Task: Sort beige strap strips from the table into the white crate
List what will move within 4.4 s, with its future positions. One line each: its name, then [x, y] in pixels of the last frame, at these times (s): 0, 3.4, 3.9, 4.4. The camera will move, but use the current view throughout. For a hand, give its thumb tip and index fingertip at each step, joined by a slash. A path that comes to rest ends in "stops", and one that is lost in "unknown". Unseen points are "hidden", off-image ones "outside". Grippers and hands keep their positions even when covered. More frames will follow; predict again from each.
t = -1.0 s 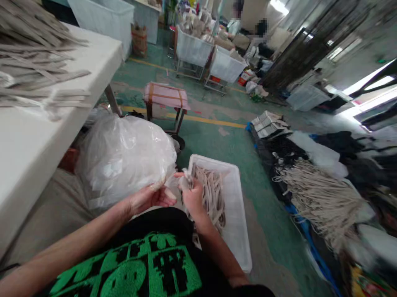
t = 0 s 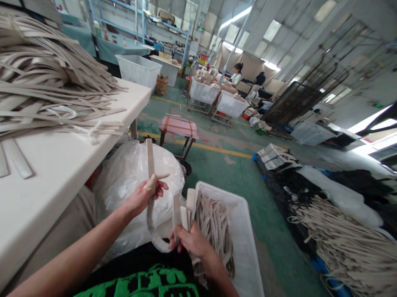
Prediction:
beige strap strip: [184, 218] hidden hidden [183, 205]
beige strap strip: [191, 202] hidden hidden [185, 187]

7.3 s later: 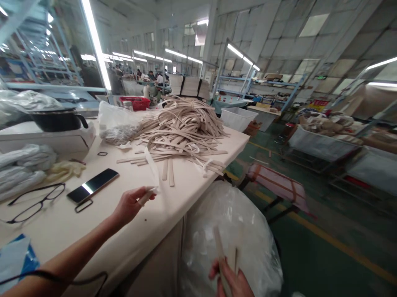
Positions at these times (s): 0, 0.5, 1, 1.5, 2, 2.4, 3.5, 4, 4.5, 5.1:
beige strap strip: [220, 250] [195, 227] [208, 222] [213, 221] [220, 273] [219, 270] [235, 254] [230, 263] [233, 269] [221, 259]
beige strap strip: [234, 259] [209, 213] [218, 220] [222, 219] [236, 279] [229, 265] hidden [237, 285] [241, 290] [230, 288]
clear plastic sleeve: [153, 167] [192, 257] [206, 251] [210, 258] [205, 232] [210, 233] [235, 219] [223, 214] [226, 220] [214, 222]
left hand: [152, 194]/[155, 193] [179, 268]/[189, 266] [209, 271]/[205, 277] [213, 279]/[203, 284] [207, 229]/[207, 235] [218, 246]/[213, 251] [245, 245]/[227, 240] [234, 240]/[230, 244] [238, 254]/[232, 260] [229, 260]/[221, 272]
right hand: [220, 255]/[210, 271] [196, 237]/[187, 244] [211, 237]/[202, 236] [216, 232]/[207, 232] [226, 293]/outside [219, 276]/outside unknown

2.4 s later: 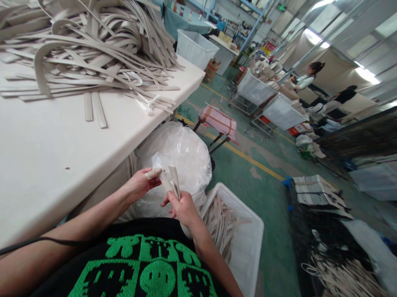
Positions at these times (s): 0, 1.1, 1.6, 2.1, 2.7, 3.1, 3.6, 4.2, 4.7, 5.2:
beige strap strip: [167, 185] [180, 172] [177, 179] [180, 182] [172, 179] [170, 183] [177, 192] [186, 208] [189, 226] [182, 189]
beige strap strip: [175, 180] hidden [182, 189] [185, 191] [179, 192] [179, 198] [188, 195] [183, 184] [221, 204] [190, 186]
clear plastic sleeve: [158, 163] [181, 148] [171, 147] [175, 151] [165, 155] [162, 158] [168, 166] [170, 173] [173, 204] [176, 213]
left hand: [165, 170]/[162, 175] [187, 164]/[175, 165] [180, 163]/[178, 168] [183, 172]/[180, 177] [177, 177]/[171, 186] [173, 175]/[171, 182] [178, 179]/[176, 182] [187, 202]/[183, 205] [158, 160]/[165, 162] [184, 177]/[190, 182]

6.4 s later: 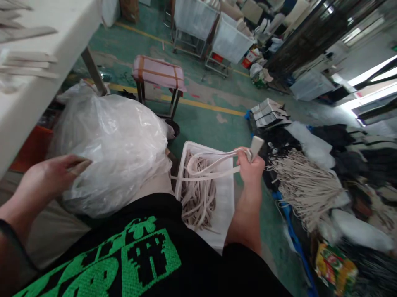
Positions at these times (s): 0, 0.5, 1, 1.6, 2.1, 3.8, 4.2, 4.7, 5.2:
beige strap strip: [255, 148] [210, 148] [130, 153] [108, 155] [107, 152] [113, 172] [123, 185] [116, 180] [103, 179]
clear plastic sleeve: hidden hidden [90, 173] [76, 162] [106, 185] [92, 163] [77, 166] [89, 168] [67, 176]
right hand: [238, 150]/[235, 152] [201, 157]/[197, 158] [120, 172]/[114, 183] [98, 180]/[102, 194] [99, 176]/[107, 178] [101, 196]/[100, 204] [125, 193]/[130, 201] [116, 188]/[119, 195] [107, 199]/[111, 207]

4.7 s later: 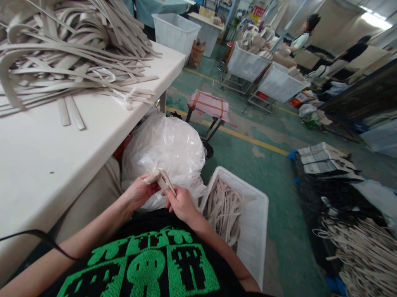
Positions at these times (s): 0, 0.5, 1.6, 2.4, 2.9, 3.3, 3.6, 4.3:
beige strap strip: [166, 183] [161, 179] [156, 189] [162, 174] [159, 169] [158, 175] [170, 181] [177, 171]
clear plastic sleeve: [155, 167] [144, 169] [145, 157] [153, 173] [148, 167] [146, 161] [159, 171] [172, 165]
left hand: [162, 172]/[161, 176] [166, 181]/[164, 184] [147, 156]/[148, 155] [163, 176]/[166, 178] [155, 170]/[157, 179] [150, 161]/[151, 163] [159, 163]/[158, 158] [174, 162]/[169, 166]
right hand: [164, 190]/[162, 197] [159, 196]/[156, 205] [164, 192]/[158, 199] [157, 184]/[156, 195] [155, 175]/[155, 186] [157, 184]/[156, 193] [164, 191]/[160, 197] [172, 174]/[170, 183]

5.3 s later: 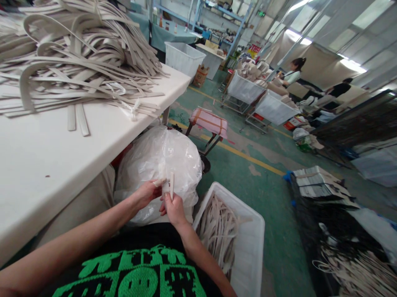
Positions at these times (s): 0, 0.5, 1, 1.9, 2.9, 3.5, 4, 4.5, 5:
beige strap strip: [171, 186] [171, 188] [163, 186] [162, 187] [170, 185] [165, 187] [161, 188] [161, 187] [158, 186]
clear plastic sleeve: [165, 182] [161, 182] [156, 176] [156, 178] [162, 181] [157, 179] [153, 180] [153, 179] [148, 170]
left hand: [168, 177]/[165, 184] [161, 176]/[160, 179] [159, 174]/[158, 177] [160, 181]/[159, 188] [161, 189]/[161, 182] [161, 185]/[162, 196] [156, 179]/[156, 183] [155, 176]/[156, 178] [149, 166]/[151, 167]
right hand: [164, 191]/[160, 200] [164, 192]/[157, 202] [158, 194]/[155, 205] [159, 190]/[156, 200] [162, 189]/[158, 199] [159, 191]/[157, 200] [156, 193]/[154, 202] stops

